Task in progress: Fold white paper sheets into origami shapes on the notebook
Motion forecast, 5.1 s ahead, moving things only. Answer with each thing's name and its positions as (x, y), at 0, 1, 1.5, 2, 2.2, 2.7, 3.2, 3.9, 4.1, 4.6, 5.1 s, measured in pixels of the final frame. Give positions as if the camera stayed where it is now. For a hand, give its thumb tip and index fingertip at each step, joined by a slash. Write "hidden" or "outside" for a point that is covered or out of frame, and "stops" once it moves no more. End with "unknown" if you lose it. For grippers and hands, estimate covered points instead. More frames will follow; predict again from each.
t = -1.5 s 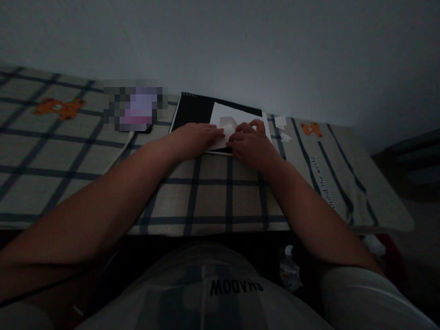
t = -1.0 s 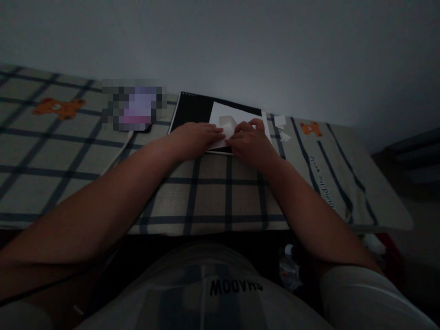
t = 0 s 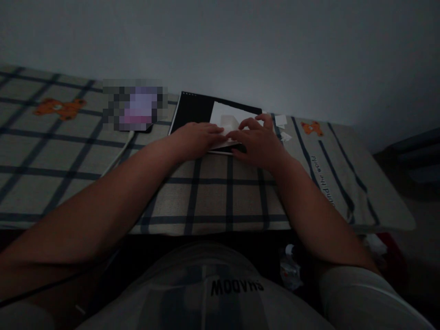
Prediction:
left hand: (209, 145)/(229, 140) (211, 144)/(226, 140) (210, 147)/(229, 142) (211, 144)/(227, 140) (212, 143)/(225, 139) (212, 144)/(226, 141) (213, 145)/(227, 142) (221, 144)/(227, 140) stops
right hand: (235, 147)/(225, 137) (235, 146)/(227, 151) (233, 147)/(227, 147) (236, 147)/(226, 149) (236, 147)/(225, 147) (233, 145)/(223, 145) (228, 150)/(221, 146) (244, 130)/(241, 127) (241, 133)/(239, 134) (236, 140)/(231, 141) (233, 144)/(229, 142)

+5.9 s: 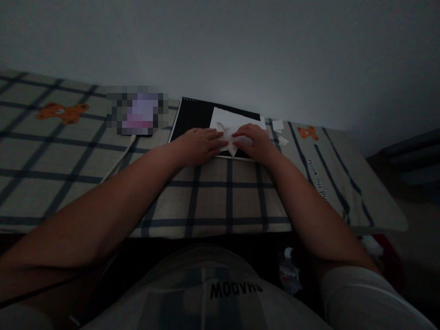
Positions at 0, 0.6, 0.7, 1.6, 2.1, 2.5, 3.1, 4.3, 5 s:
left hand: (219, 150)/(228, 143) (219, 153)/(229, 147) (219, 154)/(227, 148) (219, 155)/(229, 149) (220, 154)/(231, 148) (220, 154)/(230, 149) (222, 156)/(228, 150) (224, 163)/(228, 148) (221, 164)/(229, 150)
right hand: (235, 144)/(229, 139) (233, 147)/(227, 132) (233, 147)/(227, 133) (232, 146)/(224, 135) (232, 144)/(223, 134) (231, 142)/(221, 131) (237, 142)/(227, 140) (230, 157)/(227, 139) (235, 153)/(227, 145)

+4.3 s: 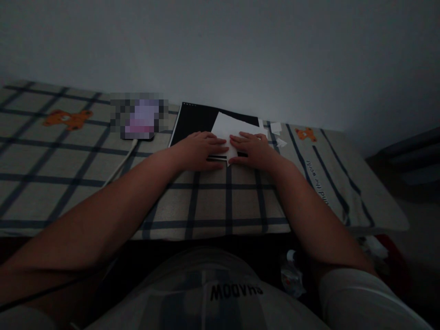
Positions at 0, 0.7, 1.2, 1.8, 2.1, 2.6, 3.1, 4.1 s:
left hand: (223, 166)/(228, 151) (221, 166)/(228, 152) (221, 166)/(229, 152) (221, 167)/(228, 151) (222, 166)/(228, 153) (220, 164)/(225, 150) (220, 163)/(224, 149) (217, 153)/(219, 150)
right hand: (229, 159)/(226, 142) (234, 155)/(226, 148) (232, 145)/(224, 136) (227, 141)/(222, 131) (235, 143)/(229, 140) (234, 150)/(232, 141) (228, 160)/(225, 145) (231, 155)/(227, 145)

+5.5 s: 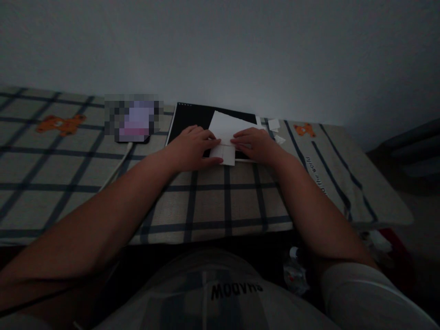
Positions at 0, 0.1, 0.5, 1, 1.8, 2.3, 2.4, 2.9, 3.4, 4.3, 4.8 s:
left hand: (221, 158)/(220, 142) (221, 158)/(219, 143) (222, 162)/(222, 146) (222, 161)/(220, 150) (219, 162)/(222, 152) (220, 154)/(216, 155) (218, 151)/(215, 153) (218, 153)/(221, 151) (218, 152)/(221, 148) (219, 156)/(227, 152) (219, 155)/(225, 152)
right hand: (236, 146)/(228, 145) (236, 146)/(228, 145) (235, 146)/(226, 146) (233, 147)/(228, 145) (234, 146)/(226, 142) (233, 157)/(227, 151) (233, 157)/(227, 152) (235, 154)/(229, 152) (238, 150)/(233, 150) (237, 146)/(234, 150) (236, 145)/(234, 147)

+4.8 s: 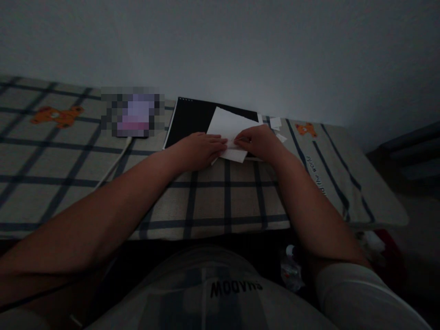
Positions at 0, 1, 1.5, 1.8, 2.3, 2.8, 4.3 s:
left hand: (220, 152)/(226, 149) (215, 156)/(229, 151) (214, 156)/(230, 151) (214, 156)/(230, 151) (215, 155)/(231, 151) (219, 151)/(226, 149) (229, 155)/(230, 148)

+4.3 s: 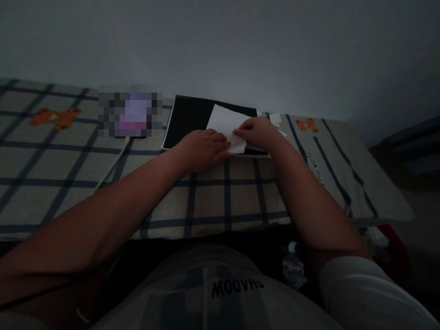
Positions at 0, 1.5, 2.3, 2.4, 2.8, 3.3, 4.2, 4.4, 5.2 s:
folded white origami paper: (234, 143) (235, 144) (233, 141) (232, 140) (232, 140) (229, 140) (228, 137) stops
left hand: (229, 153)/(229, 145) (236, 166)/(233, 145) (240, 163)/(233, 140) (240, 164)/(233, 140) (244, 165)/(228, 149) (239, 159)/(227, 149) (226, 157)/(225, 144) (225, 157)/(225, 142) (222, 162)/(224, 143)
right hand: (236, 133)/(239, 137) (235, 126)/(237, 132) (231, 126)/(231, 130) (231, 128)/(230, 130) (229, 129)/(230, 132) (229, 132)/(228, 129) (237, 133)/(237, 125) (240, 134)/(238, 127) (241, 134)/(242, 134)

